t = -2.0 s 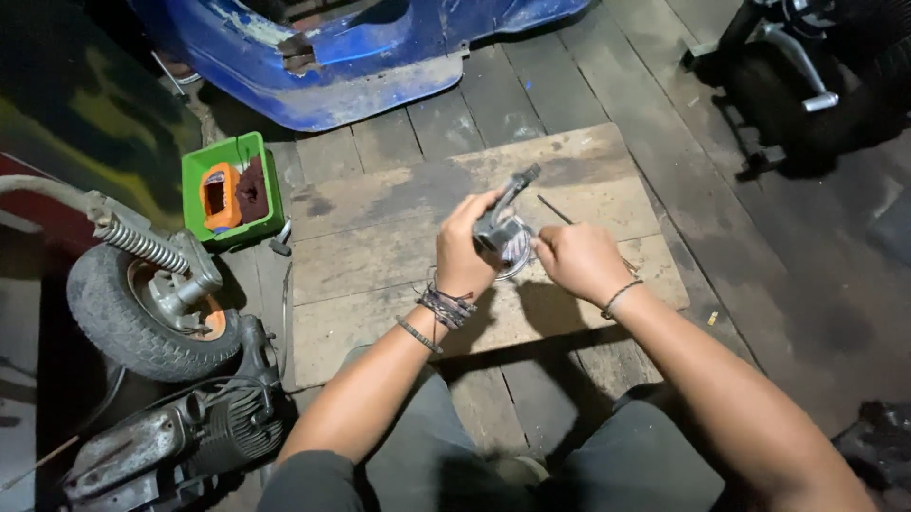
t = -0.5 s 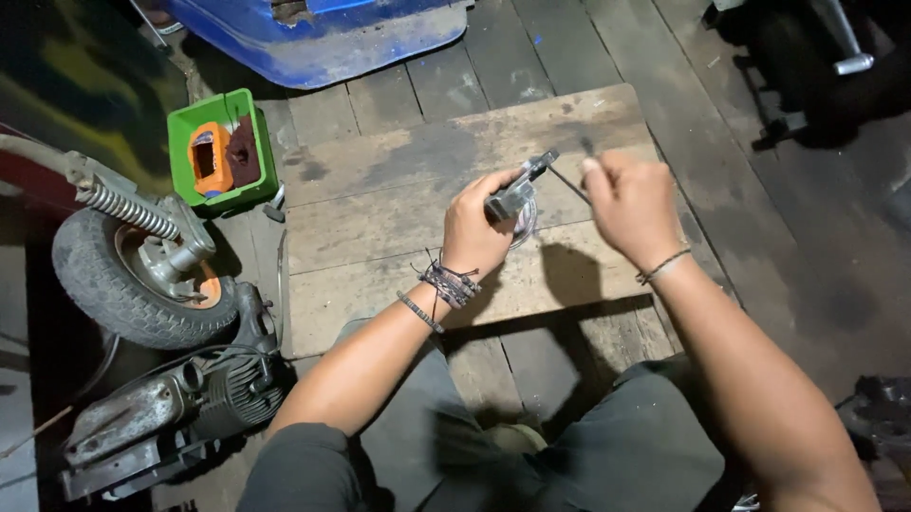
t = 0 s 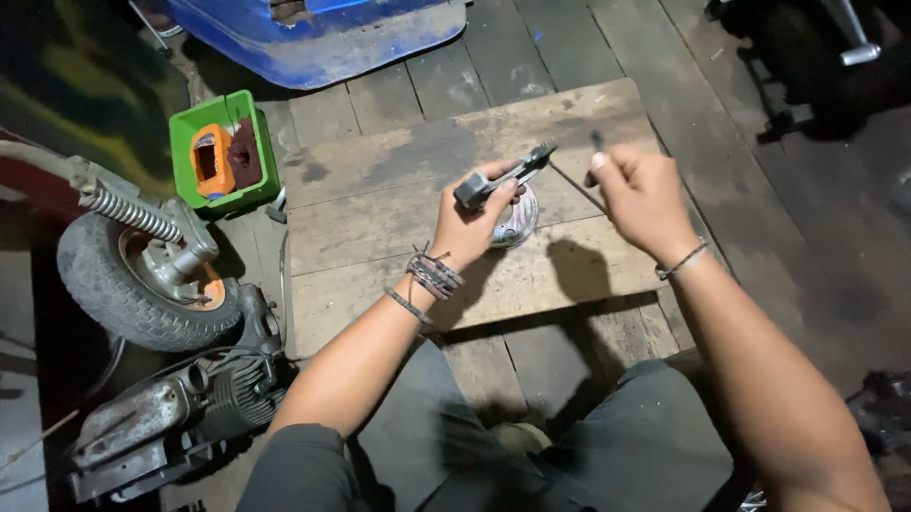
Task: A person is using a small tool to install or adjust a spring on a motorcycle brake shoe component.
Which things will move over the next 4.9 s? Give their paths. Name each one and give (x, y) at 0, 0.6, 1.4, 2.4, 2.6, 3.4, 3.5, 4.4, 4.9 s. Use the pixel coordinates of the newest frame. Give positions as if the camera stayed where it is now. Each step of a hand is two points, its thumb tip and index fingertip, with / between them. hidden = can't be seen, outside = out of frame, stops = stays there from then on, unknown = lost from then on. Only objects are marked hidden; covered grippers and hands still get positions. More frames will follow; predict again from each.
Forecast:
curved grey metal brake shoe: (504, 176) (491, 192) (505, 202) stops
small dark brush-like tool: (596, 145) (562, 170) (576, 191) (584, 185) (572, 199) (589, 180) (571, 196) (571, 198) (585, 182)
left hand: (512, 182)/(515, 165) (520, 191)/(525, 182) (523, 205)/(530, 189) (520, 212)/(529, 197) (522, 214)/(529, 198) (518, 208)/(524, 194) (524, 210)/(530, 196) (522, 211)/(529, 196) (516, 210)/(523, 195)
right hand: (596, 155)/(605, 194) (573, 176)/(581, 196) (587, 192)/(612, 232) (596, 187)/(617, 218) (579, 199)/(602, 234) (595, 186)/(612, 222) (578, 195)/(598, 232) (576, 198)/(596, 233) (593, 181)/(609, 220)

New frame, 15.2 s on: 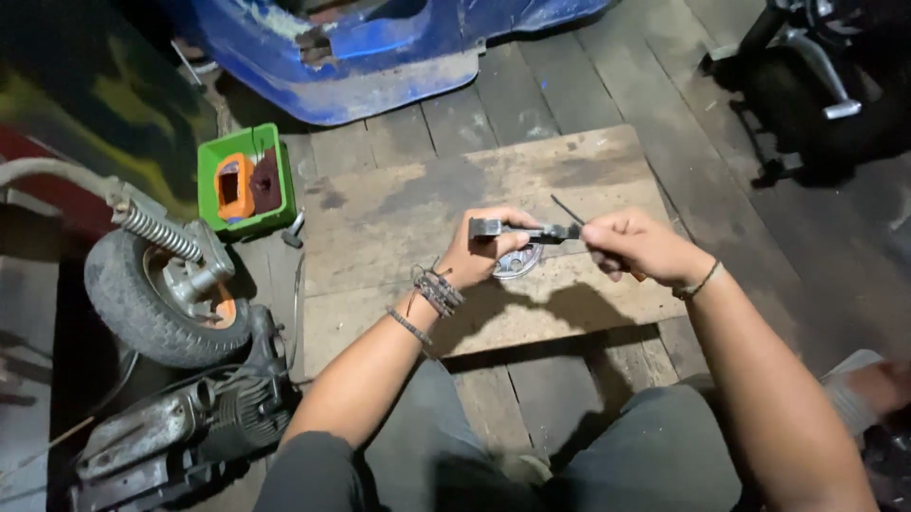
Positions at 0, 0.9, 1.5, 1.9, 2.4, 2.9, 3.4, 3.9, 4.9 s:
small dark brush-like tool: (575, 230) (578, 227) (586, 218) (577, 223) (590, 216) (587, 215) (573, 226) (589, 209) (583, 220)
right hand: (581, 231)/(603, 260) (586, 228)/(605, 259) (596, 218)/(612, 255) (586, 224)/(605, 256) (600, 218)/(615, 252) (599, 215)/(609, 243) (579, 227)/(597, 258) (601, 212)/(610, 243) (590, 218)/(604, 252)

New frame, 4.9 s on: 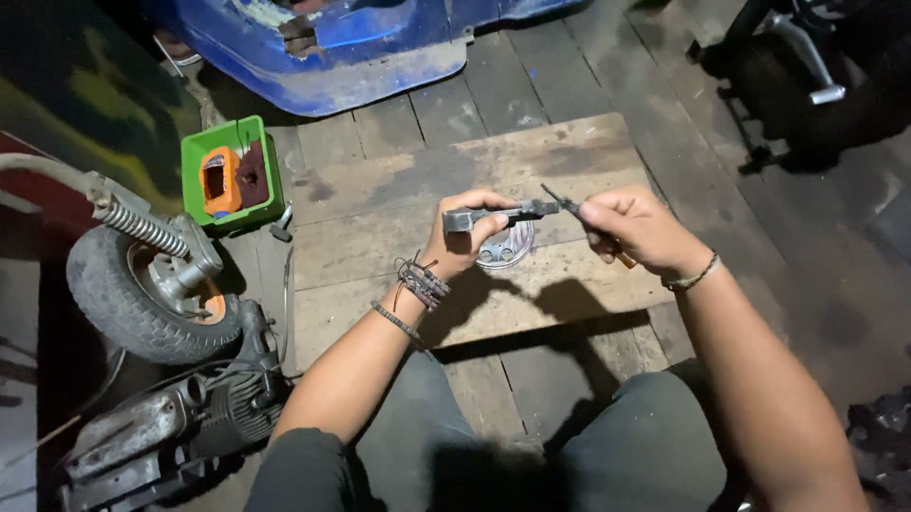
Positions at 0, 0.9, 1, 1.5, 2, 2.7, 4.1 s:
curved grey metal brake shoe: (500, 215) (500, 231) (508, 237) (540, 284) (538, 268) (515, 238) (514, 261)
small dark brush-like tool: (571, 206) (570, 188) (577, 180) (568, 210) (576, 201) (558, 203) (587, 189)
left hand: (509, 218)/(515, 206) (511, 217)/(523, 211) (522, 233)/(536, 228) (551, 290)/(569, 294) (538, 232)/(568, 227) (512, 201)/(530, 205) (522, 214)/(539, 217)
right hand: (578, 204)/(592, 238) (578, 186)/(579, 212) (585, 186)/(576, 200) (540, 236)/(538, 210) (554, 213)/(555, 198) (568, 214)/(572, 196) (590, 191)/(611, 201)

